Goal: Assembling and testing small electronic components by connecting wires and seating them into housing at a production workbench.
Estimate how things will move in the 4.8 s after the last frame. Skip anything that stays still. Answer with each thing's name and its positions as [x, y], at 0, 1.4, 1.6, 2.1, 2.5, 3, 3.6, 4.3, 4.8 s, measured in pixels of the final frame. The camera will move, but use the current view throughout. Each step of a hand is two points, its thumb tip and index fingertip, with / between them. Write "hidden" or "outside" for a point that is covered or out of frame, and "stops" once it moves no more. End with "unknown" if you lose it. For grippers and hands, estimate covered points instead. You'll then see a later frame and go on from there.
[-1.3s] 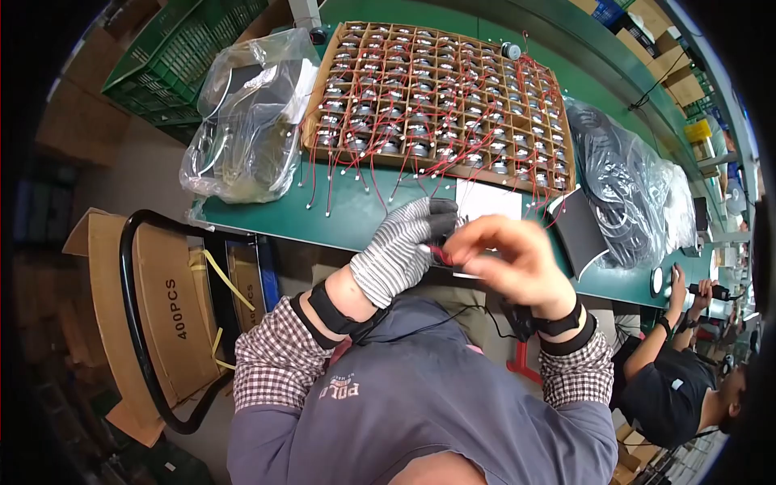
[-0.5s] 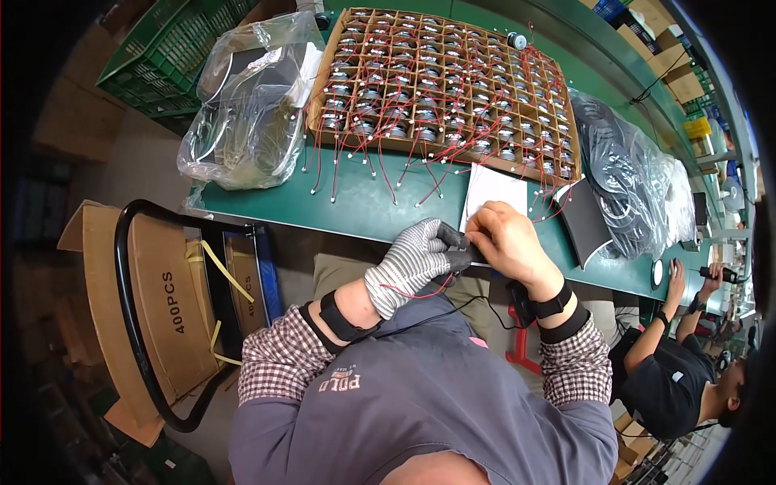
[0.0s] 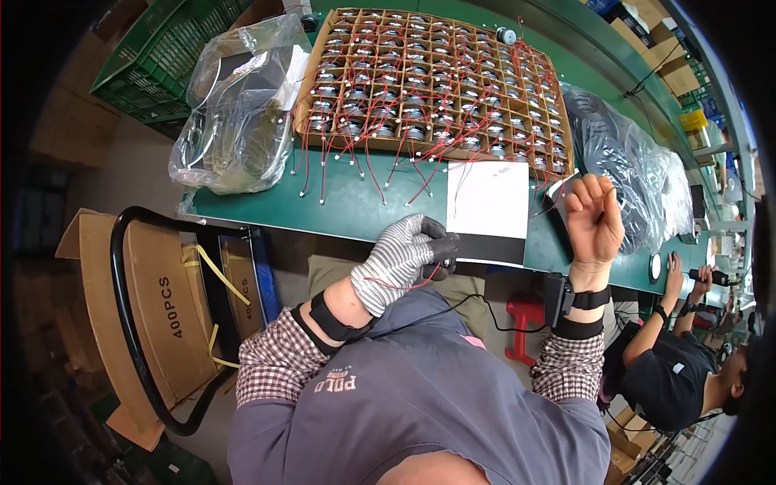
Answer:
small round speaker with red wire: [441, 258] [433, 232] [418, 218] [414, 217] [400, 199] [418, 207] [427, 229] [409, 222] [404, 218]
thin black foam strip: [560, 202] [448, 235] [469, 226] [450, 221] [454, 224] [455, 207] [421, 209] [417, 187] [416, 214]
left hand: [451, 247]/[444, 238] [439, 233]/[436, 215] [430, 228]/[416, 200] [426, 234]/[407, 196] [394, 201]/[394, 183] [401, 204]/[416, 192] [408, 220]/[434, 201] [404, 225]/[404, 185] [423, 238]/[383, 184]
right hand: [618, 191]/[604, 192] [453, 236]/[463, 242] [508, 196]/[507, 213] [465, 234]/[489, 233] [495, 243]/[507, 247] [481, 204]/[489, 211] [423, 201]/[434, 202] [431, 200]/[443, 207] [421, 220]/[432, 230]

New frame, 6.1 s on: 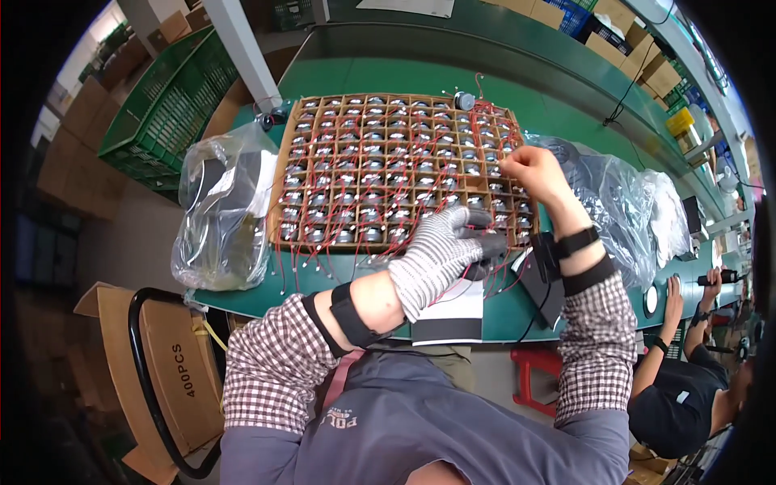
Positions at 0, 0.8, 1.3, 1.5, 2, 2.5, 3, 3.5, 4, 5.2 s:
small round speaker with red wire: [483, 246] [467, 174] [461, 174] [469, 177] hidden hidden hidden hidden hidden hidden
small round speaker with red wire: [473, 170] [491, 166] [503, 164] [512, 175] [525, 202] [512, 223] [495, 249] [404, 301] [404, 343] [404, 347]
left hand: [500, 243]/[489, 219] [466, 157]/[465, 157] [468, 163]/[465, 162] [479, 181]/[465, 172] [486, 184]/[478, 160] [473, 187]/[467, 175] [476, 220]/[472, 228] [405, 296]/[412, 277] [407, 337]/[413, 324] [412, 334]/[419, 329]
right hand: [501, 160]/[505, 166] [471, 152]/[484, 152] [515, 132]/[515, 139] [531, 143]/[531, 151] [546, 169]/[549, 178] unknown

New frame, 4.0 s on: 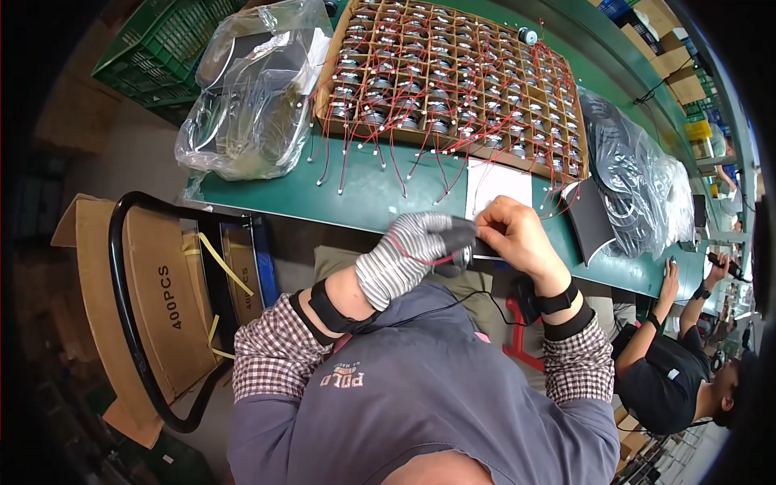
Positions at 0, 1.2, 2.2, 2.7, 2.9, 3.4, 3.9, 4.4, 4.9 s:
small round speaker with red wire: [456, 256] [451, 262] [449, 237] [447, 236] [444, 234] [430, 221] [413, 205] [428, 211] [439, 231]
thin black foam strip: hidden [596, 210] [461, 234] [456, 233] [457, 235] [465, 232] [466, 226] [462, 217] [439, 208]
left hand: [466, 247]/[470, 234] [466, 247]/[470, 244] [440, 220]/[452, 211] [441, 222]/[450, 210] [449, 233]/[452, 214] [444, 233]/[434, 198] [418, 211]/[410, 184] [413, 210]/[422, 193] [422, 220]/[441, 201]
right hand: [483, 230]/[485, 227] [613, 197]/[603, 202] [468, 233]/[474, 238] [460, 234]/[468, 239] [462, 235]/[467, 240] [478, 233]/[500, 240] [503, 241]/[515, 243] [492, 218]/[495, 223] [452, 201]/[453, 202]

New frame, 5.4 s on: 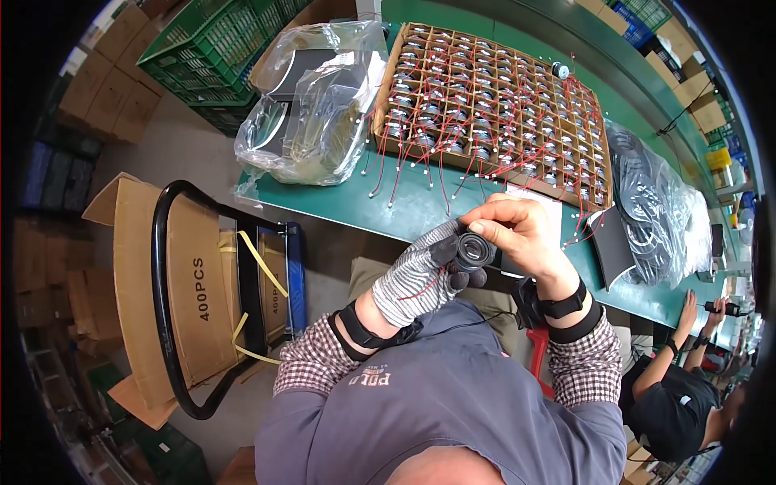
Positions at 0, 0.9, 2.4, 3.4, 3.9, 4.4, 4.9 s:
small round speaker with red wire: [475, 249] [462, 240] [574, 160] hidden hidden hidden hidden
small round speaker with red wire: hidden hidden [581, 136] [597, 141] [613, 150] [530, 229] [488, 251]
thin black foam strip: [464, 228] [475, 240] hidden hidden hidden hidden hidden
left hand: [457, 237]/[483, 228] [473, 259]/[453, 207] [589, 164]/[574, 149] [567, 127]/[556, 119] [587, 126]/[572, 127] [529, 216]/[535, 219] [485, 247]/[491, 239]
right hand: [474, 228]/[467, 219] [483, 238]/[488, 251] [599, 138]/[596, 143] [612, 126]/[610, 133] [631, 143]/[629, 149] [544, 223]/[550, 213] [520, 258]/[520, 250]

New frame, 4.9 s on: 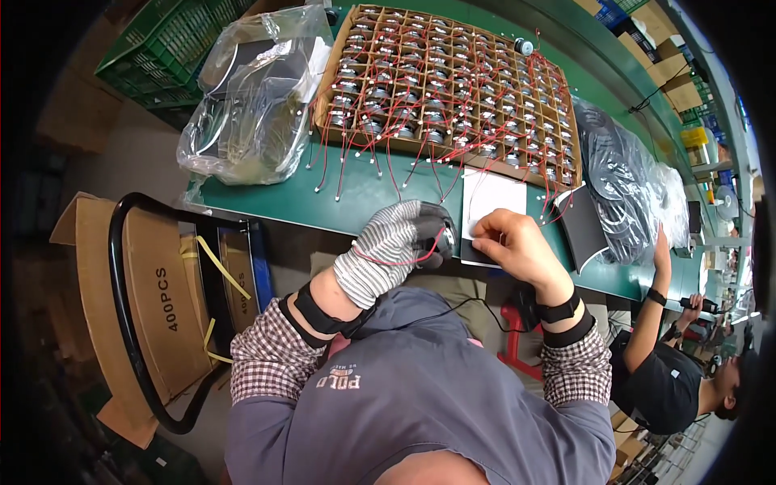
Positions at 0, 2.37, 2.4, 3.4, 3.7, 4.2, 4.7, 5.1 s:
small round speaker with red wire: [445, 240] [437, 246] [437, 246] [412, 224] [405, 222] [394, 207] [416, 219] [420, 232]
thin black foam strip: hidden [447, 243] [447, 243] [444, 225] [445, 222] [445, 229] [447, 221] [425, 211]
left hand: [441, 237]/[448, 227] [437, 235]/[443, 224] [436, 234]/[441, 223] [429, 240]/[410, 199] [425, 241]/[402, 197] [389, 208]/[390, 183] [401, 217]/[410, 199] [405, 228]/[420, 206]
right hand: [482, 244]/[482, 236] [453, 244]/[460, 246] [452, 244]/[460, 246] [458, 247]/[488, 246] [458, 236]/[481, 237] [485, 245]/[495, 247] [467, 214]/[476, 218] [431, 202]/[442, 203]

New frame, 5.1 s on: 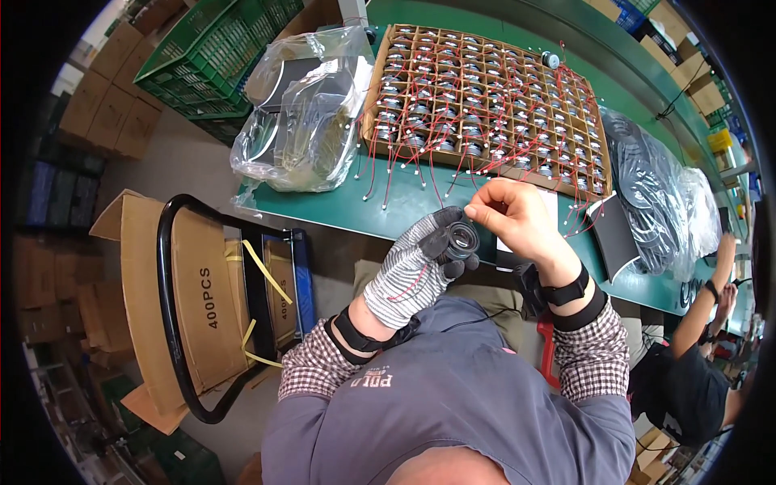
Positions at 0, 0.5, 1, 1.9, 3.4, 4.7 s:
small round speaker with red wire: [461, 239] [455, 241] [475, 246] [552, 214] [571, 127] hidden
thin black foam strip: [466, 219] [451, 222] [489, 240] hidden hidden hidden
left hand: [448, 233]/[461, 215] [438, 227]/[461, 214] [462, 230]/[483, 219] [558, 197]/[553, 188] [576, 126]/[560, 116] [575, 124]/[560, 115]
right hand: [471, 211]/[481, 212] [457, 221]/[466, 220] [487, 258]/[471, 226] [574, 177]/[553, 157] [623, 120]/[621, 125] [631, 130]/[630, 134]

